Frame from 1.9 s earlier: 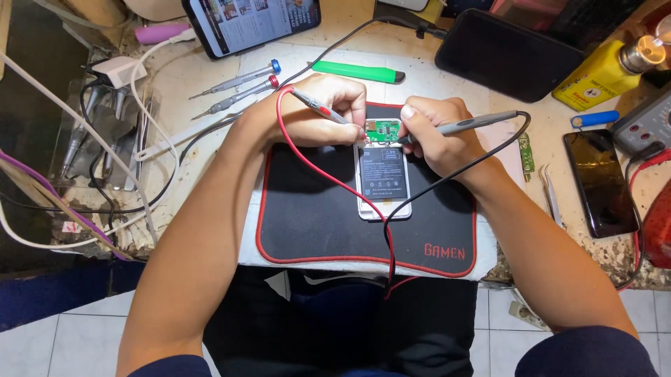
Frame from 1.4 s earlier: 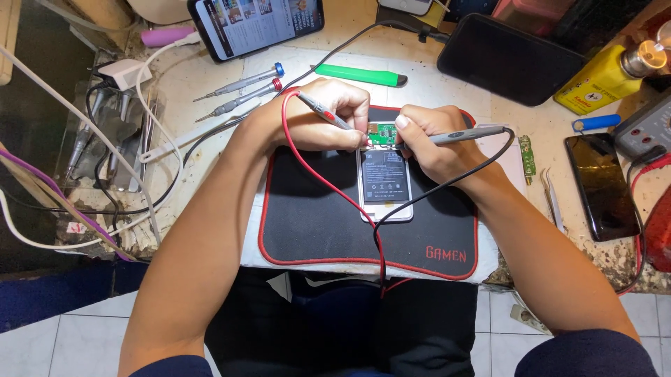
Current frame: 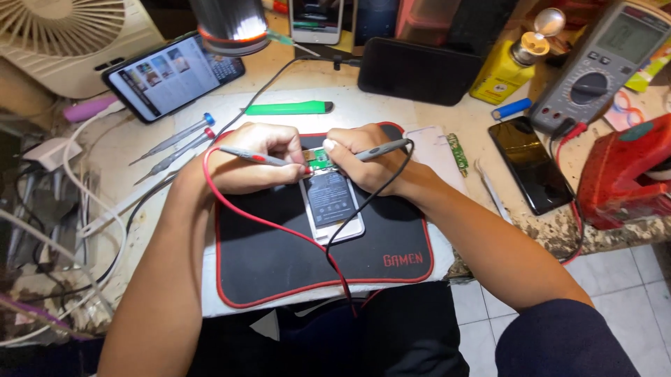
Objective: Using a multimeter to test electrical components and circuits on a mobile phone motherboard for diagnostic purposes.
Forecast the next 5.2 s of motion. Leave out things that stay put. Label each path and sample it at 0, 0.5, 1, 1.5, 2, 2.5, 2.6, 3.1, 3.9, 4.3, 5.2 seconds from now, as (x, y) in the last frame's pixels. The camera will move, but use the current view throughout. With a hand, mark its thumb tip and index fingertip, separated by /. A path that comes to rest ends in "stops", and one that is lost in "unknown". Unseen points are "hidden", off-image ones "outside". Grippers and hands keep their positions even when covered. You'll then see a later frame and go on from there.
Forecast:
grey multimeter probe with black lead: (375, 152) (377, 147) (371, 150) (387, 136) (379, 146) (379, 148) (379, 149) (373, 154) (384, 141) (383, 138) (374, 147)
left hand: (302, 177)/(299, 174) (296, 174)/(300, 174) (307, 174)/(302, 174) (300, 171)/(296, 168) (303, 166)/(298, 161) (305, 163)/(299, 163) (307, 163)/(299, 163) (310, 167)/(304, 163) (305, 163)/(300, 161) (305, 164)/(300, 163) (310, 169)/(306, 166)

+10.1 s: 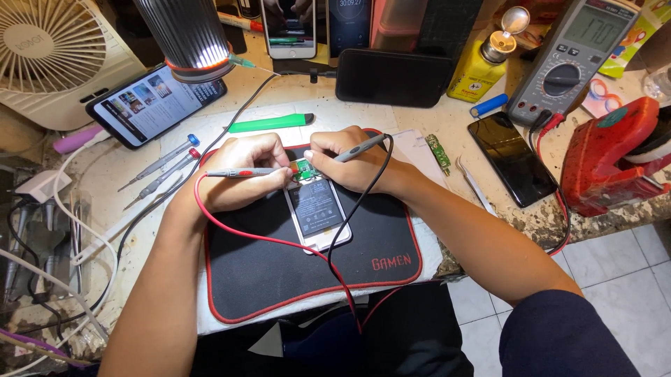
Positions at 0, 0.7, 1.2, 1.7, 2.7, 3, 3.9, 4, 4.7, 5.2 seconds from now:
grey multimeter probe with red lead: (245, 172) (250, 169) (258, 172) (259, 170) (257, 170) (259, 173) (255, 169) stops

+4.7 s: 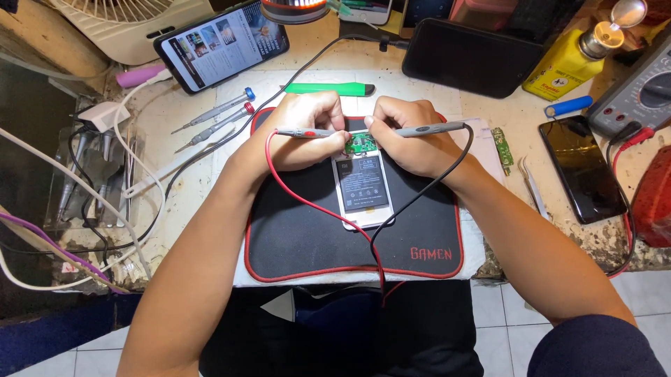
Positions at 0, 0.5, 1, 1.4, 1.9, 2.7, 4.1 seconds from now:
grey multimeter probe with black lead: (424, 130) (423, 130) (415, 132) (421, 133) (408, 146) (402, 157) (424, 143)
right hand: (373, 118)/(380, 138) (374, 119)/(380, 137) (371, 120)/(379, 136) (372, 122)/(382, 138) (370, 131)/(378, 140) stops

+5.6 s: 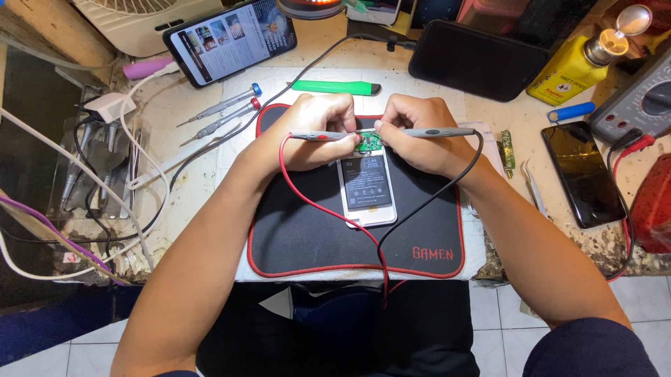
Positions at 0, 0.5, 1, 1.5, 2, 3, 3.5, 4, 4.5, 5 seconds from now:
grey multimeter probe with red lead: (322, 136) (318, 143) (316, 137) (316, 136) (317, 137) (300, 123) (312, 133) stops
grey multimeter probe with black lead: (431, 132) (424, 134) (423, 134) (425, 134) (428, 143) (443, 146) (447, 160) (436, 166) (425, 166) (424, 168)
left hand: (358, 140)/(348, 135) (357, 147)/(350, 142) (361, 143)/(349, 140) (359, 141)/(350, 136) (363, 141)/(354, 135) (342, 108)/(363, 104) (359, 122)/(365, 114) (366, 130)/(370, 123) (363, 128)/(365, 118) (363, 126)/(365, 118)
right hand: (384, 124)/(386, 134) (382, 127)/(387, 135) (379, 125)/(387, 133) (381, 125)/(389, 135) (382, 121)/(385, 132) (402, 92)/(385, 111) (424, 104)/(409, 95) (399, 110)/(393, 114) (385, 121)/(382, 128) (384, 118)/(375, 129)

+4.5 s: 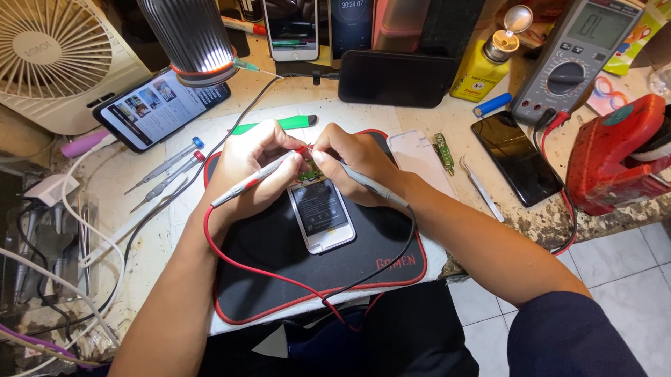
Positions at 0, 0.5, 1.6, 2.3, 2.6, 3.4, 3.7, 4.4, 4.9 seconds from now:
grey multimeter probe with red lead: (255, 179) (255, 179) (245, 166) (257, 172) (264, 175) (268, 172) (266, 176) (266, 170) (268, 170)
grey multimeter probe with black lead: (367, 182) (366, 186) (357, 166) (374, 136) (368, 138) (365, 143) (357, 149) (367, 137) (364, 142)
left hand: (300, 160)/(301, 151) (298, 159)/(300, 151) (282, 140)/(284, 131) (300, 172)/(301, 167) stops
right hand: (320, 150)/(319, 156) (317, 148)/(312, 158) (323, 141)/(325, 117) (320, 141)/(330, 160) stops

